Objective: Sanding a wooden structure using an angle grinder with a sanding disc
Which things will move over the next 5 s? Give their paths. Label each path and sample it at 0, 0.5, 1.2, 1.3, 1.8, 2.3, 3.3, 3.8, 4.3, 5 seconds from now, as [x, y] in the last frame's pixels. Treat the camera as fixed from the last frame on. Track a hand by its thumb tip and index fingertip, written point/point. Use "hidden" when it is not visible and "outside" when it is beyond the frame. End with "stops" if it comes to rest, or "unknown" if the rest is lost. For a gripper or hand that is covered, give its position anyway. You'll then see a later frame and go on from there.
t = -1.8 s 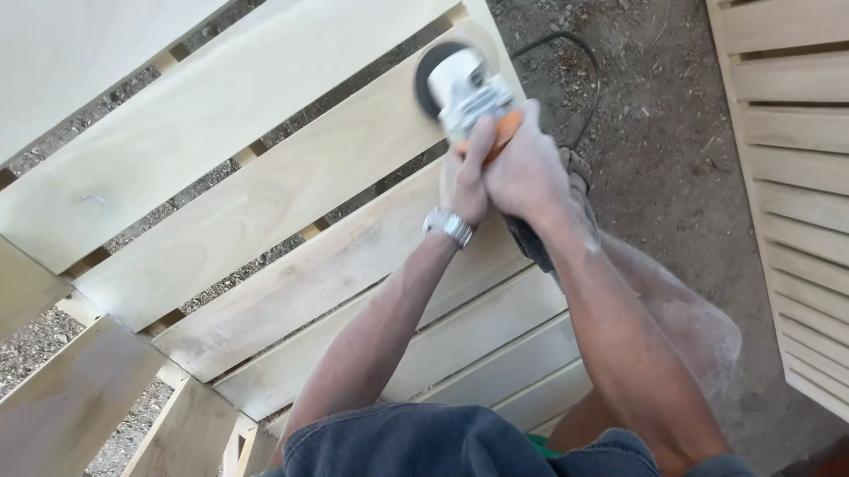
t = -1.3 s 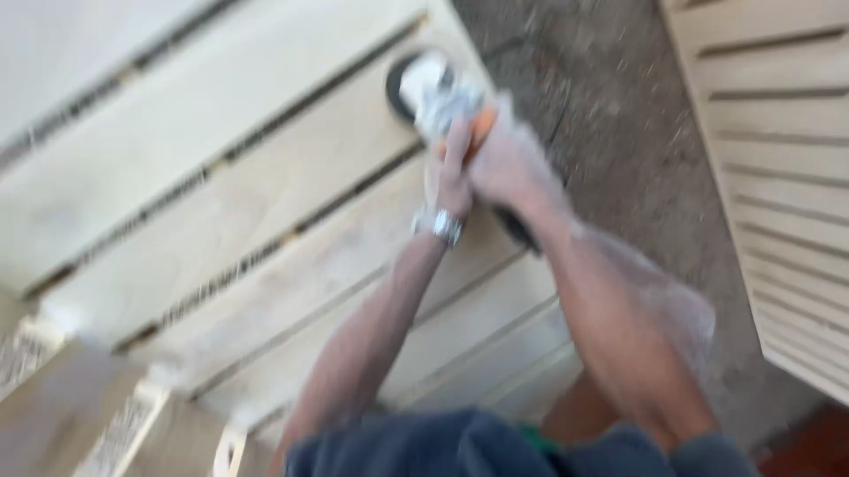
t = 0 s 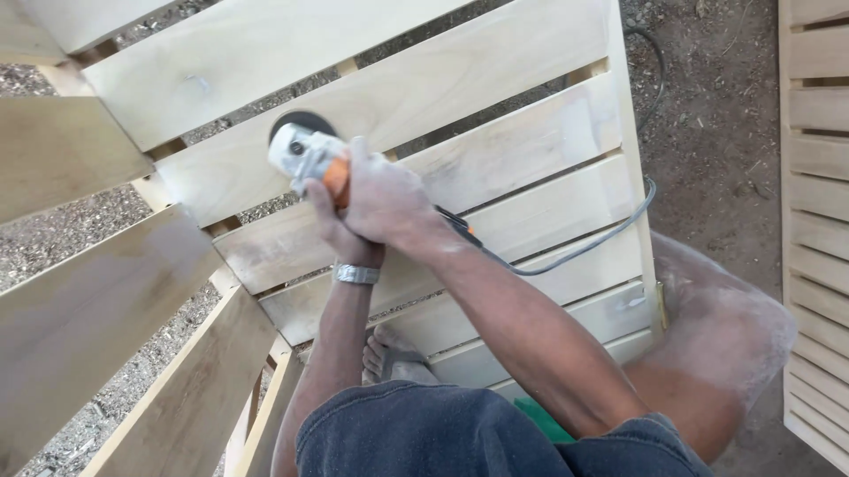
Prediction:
orange and silver angle grinder: [320, 164] [512, 196] [453, 172] [498, 146] [359, 130] [186, 197] [185, 185] [177, 201] [186, 207] [196, 205]
left hand: [312, 186]/[329, 153] [549, 220]/[535, 204] [473, 205]/[471, 226] [506, 185]/[511, 187] [361, 147]/[386, 129] [191, 205]/[238, 180] [187, 197]/[238, 173] [178, 212]/[225, 186] [205, 223]/[234, 193] [204, 215]/[246, 187]
right hand: [343, 210]/[357, 170] [379, 262]/[393, 228] [458, 207]/[480, 178] [485, 176]/[531, 156] [349, 187]/[401, 142] [198, 259]/[231, 210] [201, 249]/[225, 195] [192, 260]/[220, 209] [207, 272]/[225, 214] [205, 271]/[230, 217]

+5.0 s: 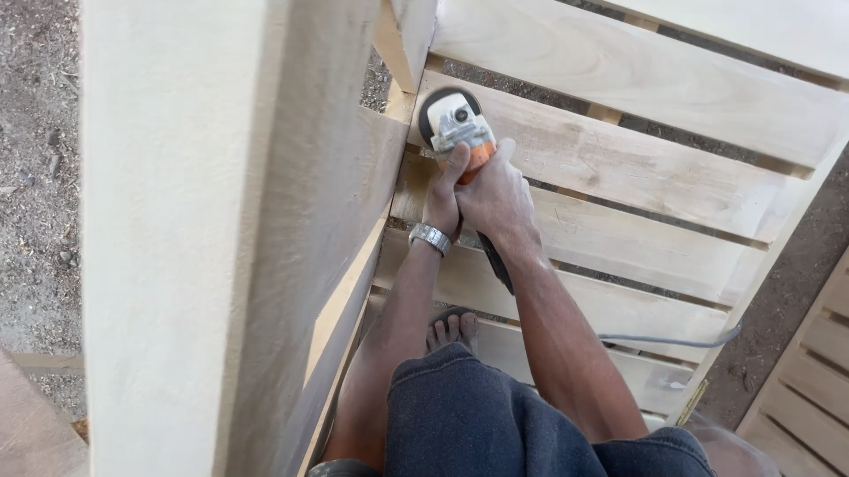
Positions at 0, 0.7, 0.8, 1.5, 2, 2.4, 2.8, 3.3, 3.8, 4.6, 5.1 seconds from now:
orange and silver angle grinder: [463, 138] [526, 154] [469, 135] [530, 162] [554, 166] [524, 165] [534, 193] [560, 193] [672, 236] [640, 208] [557, 183]
left hand: [463, 147]/[473, 151] [526, 173]/[531, 186] [472, 141]/[481, 135] [531, 164]/[538, 167] [563, 197]/[559, 192] [530, 175]/[538, 189] [541, 199]/[553, 207] [539, 230]/[552, 216] [696, 254]/[665, 259] [651, 217]/[651, 223] [540, 189]/[571, 201]
right hand: [443, 181]/[487, 162] [498, 194]/[525, 182] [445, 178]/[485, 161] [507, 205]/[535, 190] [523, 203]/[555, 188] [500, 201]/[541, 189] [520, 232]/[565, 209] [551, 231]/[554, 223] [650, 257]/[685, 258] [621, 242]/[639, 233] [557, 198]/[563, 208]

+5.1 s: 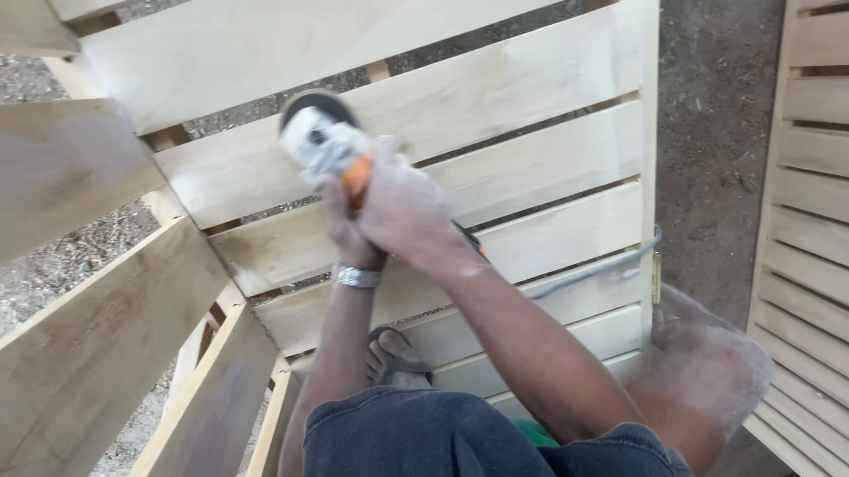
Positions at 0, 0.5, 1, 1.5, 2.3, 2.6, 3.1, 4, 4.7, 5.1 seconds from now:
orange and silver angle grinder: [333, 156] [580, 81] [524, 103] [343, 139] [595, 125] [469, 140] [673, 90] [612, 81] [610, 59] [457, 89]
left hand: [315, 179]/[370, 163] [592, 96]/[597, 108] [547, 141]/[536, 117] [337, 165]/[356, 134] [623, 147]/[601, 142] [463, 148]/[490, 140] [688, 103]/[665, 130] [654, 89]/[613, 100] [634, 63]/[626, 89] [479, 122]/[470, 108]
right hand: [336, 181]/[373, 171] [565, 130]/[619, 98] [528, 160]/[547, 133] [357, 194]/[380, 154] [567, 158]/[605, 150] [476, 183]/[500, 153] [659, 109]/[683, 118] [606, 114]/[627, 105] [609, 89]/[631, 90] [468, 131]/[483, 116]

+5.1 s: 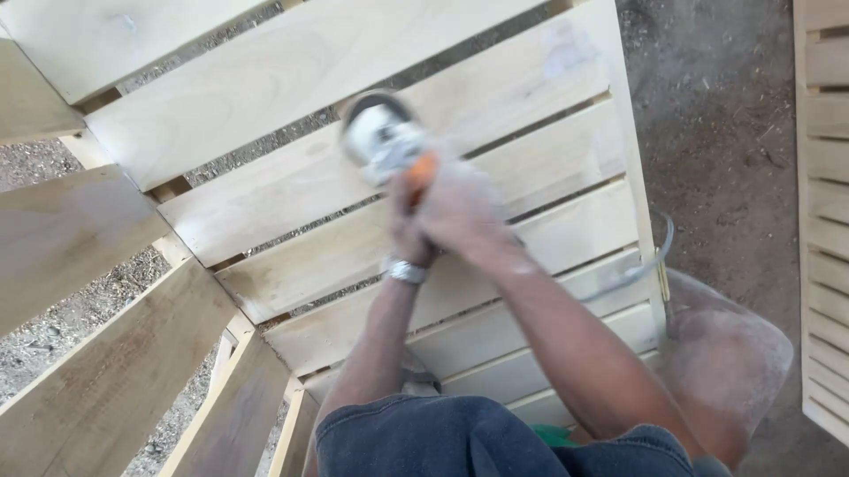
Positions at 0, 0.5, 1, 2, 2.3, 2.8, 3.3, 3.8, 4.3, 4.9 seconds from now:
orange and silver angle grinder: [395, 156] [530, 92] [590, 83] [598, 103] [474, 129] [573, 117] [538, 105] [316, 206] [193, 234] [221, 246]
left hand: [422, 183]/[418, 166] [548, 104]/[562, 114] [604, 96]/[602, 110] [620, 113]/[602, 142] [471, 137]/[496, 126] [608, 127]/[597, 137] [565, 127]/[553, 119] [332, 221]/[345, 191] [204, 246]/[235, 217] [234, 248]/[265, 221]
right hand: [409, 197]/[425, 177] [525, 143]/[564, 114] [577, 120]/[613, 109] [593, 144]/[626, 123] [488, 174]/[510, 142] [568, 178]/[578, 146] [532, 136]/[565, 128] [321, 262]/[356, 214] [217, 291]/[236, 238] [240, 308]/[262, 251]

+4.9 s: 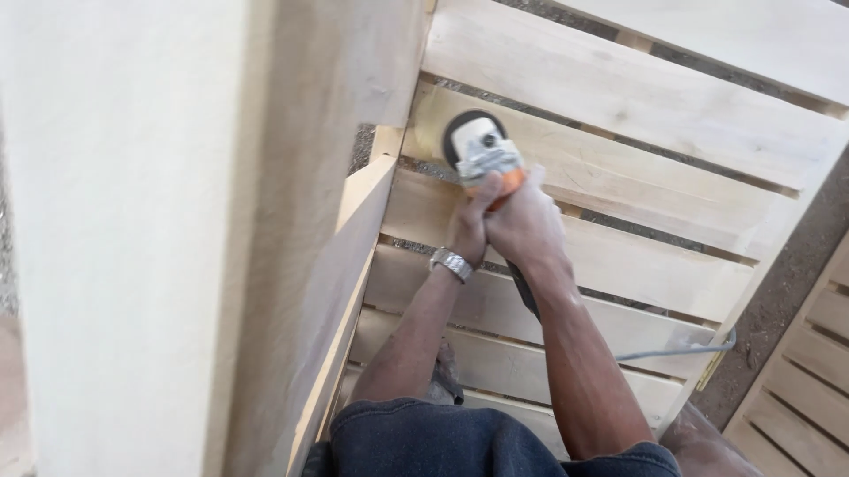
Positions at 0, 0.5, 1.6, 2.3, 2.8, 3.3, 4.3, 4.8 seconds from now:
orange and silver angle grinder: [488, 163] [489, 153] [456, 135] [456, 176] [486, 161] [478, 168] [454, 192] [450, 190]
left hand: [506, 172]/[510, 172] [498, 163]/[510, 169] [465, 146]/[479, 153] [469, 186]/[480, 187] [500, 167]/[510, 172] [484, 177]/[490, 171] [463, 207]/[473, 206] [462, 203]/[469, 199]
right hand: [472, 212]/[513, 189] [470, 200]/[516, 178] [438, 184]/[485, 159] [441, 223]/[486, 197] [466, 204]/[513, 185] [450, 213]/[500, 192] [439, 239]/[482, 216] [437, 238]/[479, 216]

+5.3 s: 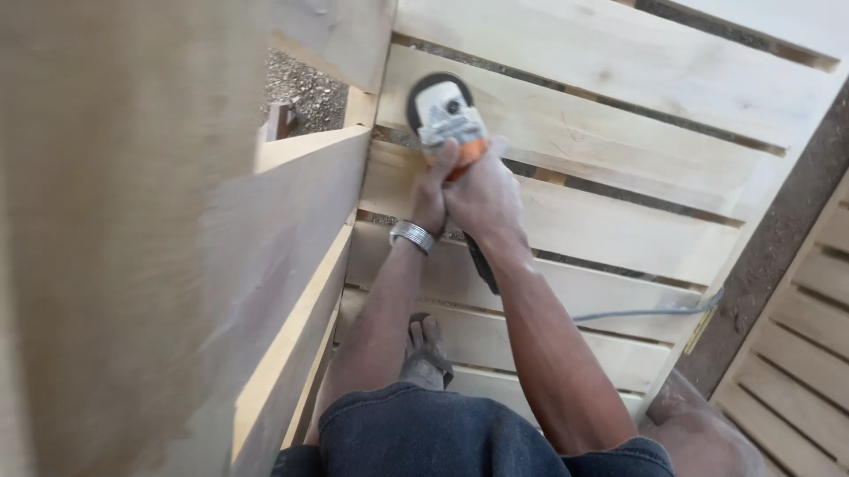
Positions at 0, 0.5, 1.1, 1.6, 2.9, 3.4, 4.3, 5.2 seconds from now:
orange and silver angle grinder: [451, 129] [570, 177] [597, 196] [541, 175] [613, 158] [525, 127] [629, 169] [631, 172]
left hand: [453, 145]/[458, 142] [591, 199]/[565, 195] [610, 214]/[600, 216] [551, 184]/[548, 184] [637, 181]/[594, 191] [528, 132]/[547, 144] [639, 184]/[626, 193] [637, 181]/[647, 188]
right hand: [439, 181]/[476, 159] [554, 200]/[583, 204] [590, 235]/[602, 231] [524, 207]/[562, 195] [587, 196]/[609, 183] [504, 177]/[548, 147] [606, 204]/[650, 200] [626, 189]/[621, 205]

